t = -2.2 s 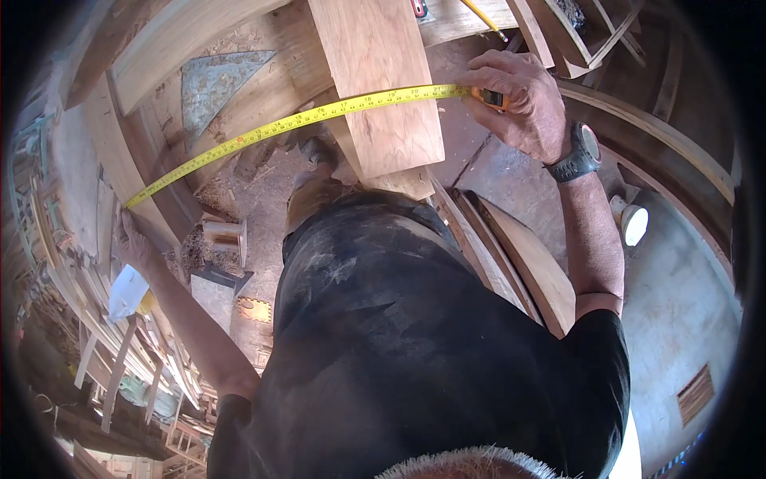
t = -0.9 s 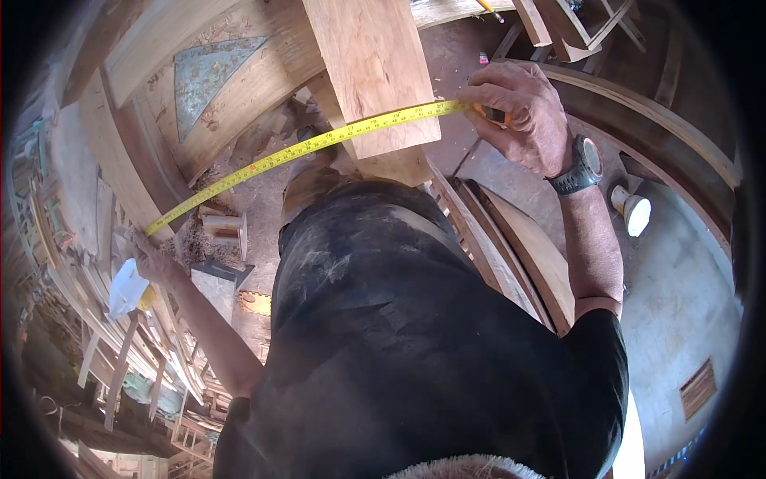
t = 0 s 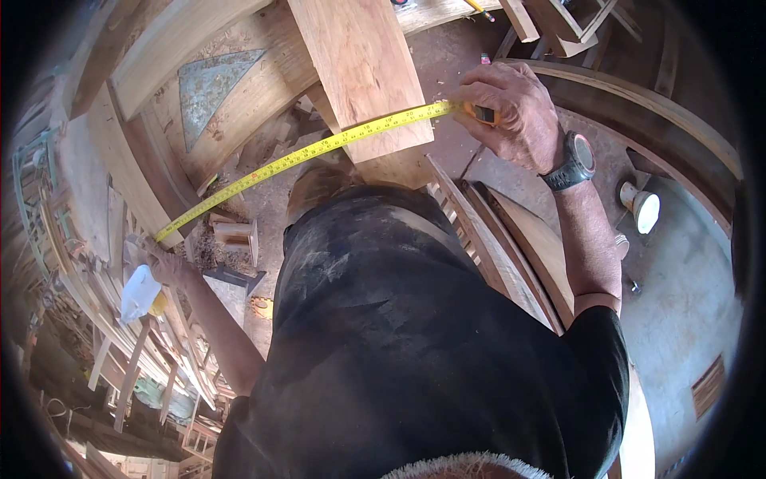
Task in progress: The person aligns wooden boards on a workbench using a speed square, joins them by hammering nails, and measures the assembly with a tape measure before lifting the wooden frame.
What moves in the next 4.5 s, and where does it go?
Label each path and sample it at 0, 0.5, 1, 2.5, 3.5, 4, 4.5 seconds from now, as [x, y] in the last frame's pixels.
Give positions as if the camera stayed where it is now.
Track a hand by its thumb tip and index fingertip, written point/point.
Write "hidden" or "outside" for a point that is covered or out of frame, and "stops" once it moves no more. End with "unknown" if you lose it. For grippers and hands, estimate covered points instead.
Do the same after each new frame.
orange tape measure with yellow blade: [482, 113] [488, 111] [486, 108] [485, 118] [493, 127] [484, 58] outside
left hand: [145, 234]/[152, 233] [143, 232]/[148, 231] [142, 232]/[151, 230] [142, 235]/[147, 229] [151, 231]/[161, 224] [115, 222]/[124, 210] [88, 120]/[95, 127]
right hand: [467, 112]/[456, 92] [471, 111]/[461, 89] [465, 112]/[456, 89] [470, 117]/[460, 97] [485, 115]/[470, 97] [474, 60]/[453, 32] outside

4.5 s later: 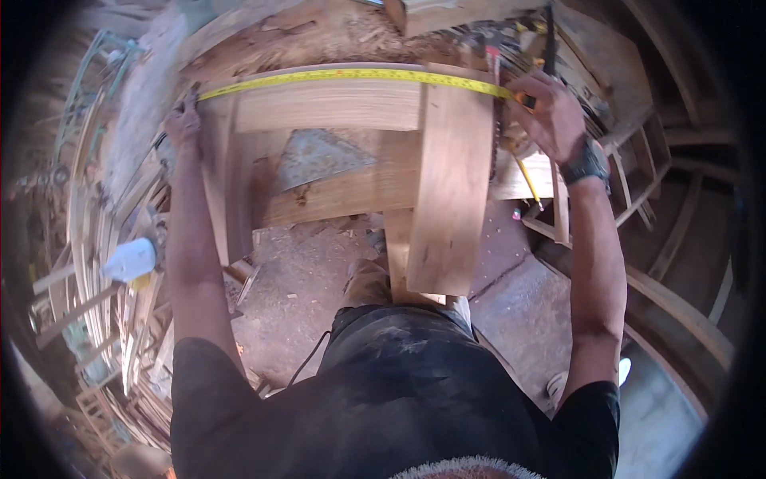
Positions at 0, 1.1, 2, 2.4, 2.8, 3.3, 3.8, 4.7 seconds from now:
orange tape measure with yellow blade: [527, 101] [516, 96] [530, 50] [506, 43] [510, 77] stops
U-shaped wooden frame: [329, 103] [329, 103] [318, 96] [320, 95] [332, 88] [342, 87] [330, 111] [335, 138]
left hand: [189, 87]/[189, 97] [189, 91]/[189, 103] [209, 202]/[210, 200] [228, 192]/[201, 176] [205, 155]/[211, 157] [210, 148]/[221, 149] [210, 190]/[221, 184] [204, 215]/[231, 221]
right hand: [511, 100]/[508, 82] [504, 96]/[504, 81] [524, 51]/[536, 37] [496, 41]/[509, 24] [474, 101]/[497, 82] [479, 125]/[483, 114] [459, 138]/[474, 107] [486, 142]/[479, 130]

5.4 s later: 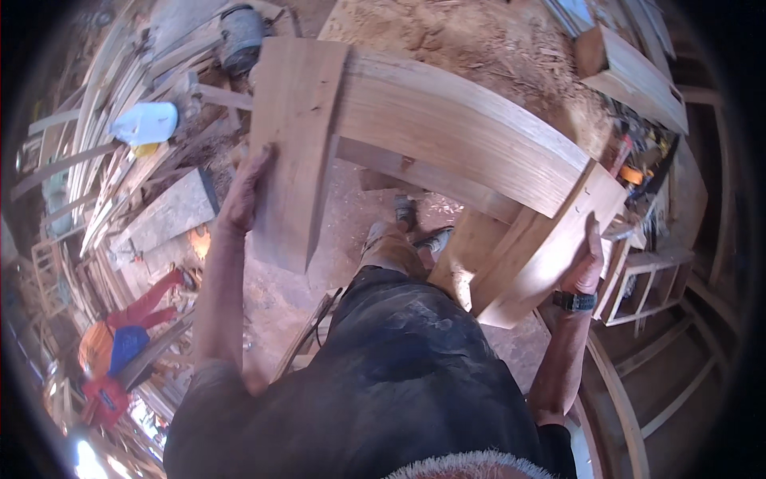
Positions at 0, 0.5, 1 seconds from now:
U-shaped wooden frame: [464, 129] [527, 63] [537, 45]
left hand: [263, 144]/[275, 144] [203, 68]/[238, 56] [240, 34]/[271, 13]
right hand: [593, 219]/[582, 205] [680, 227]/[668, 200] [656, 246]/[673, 238]

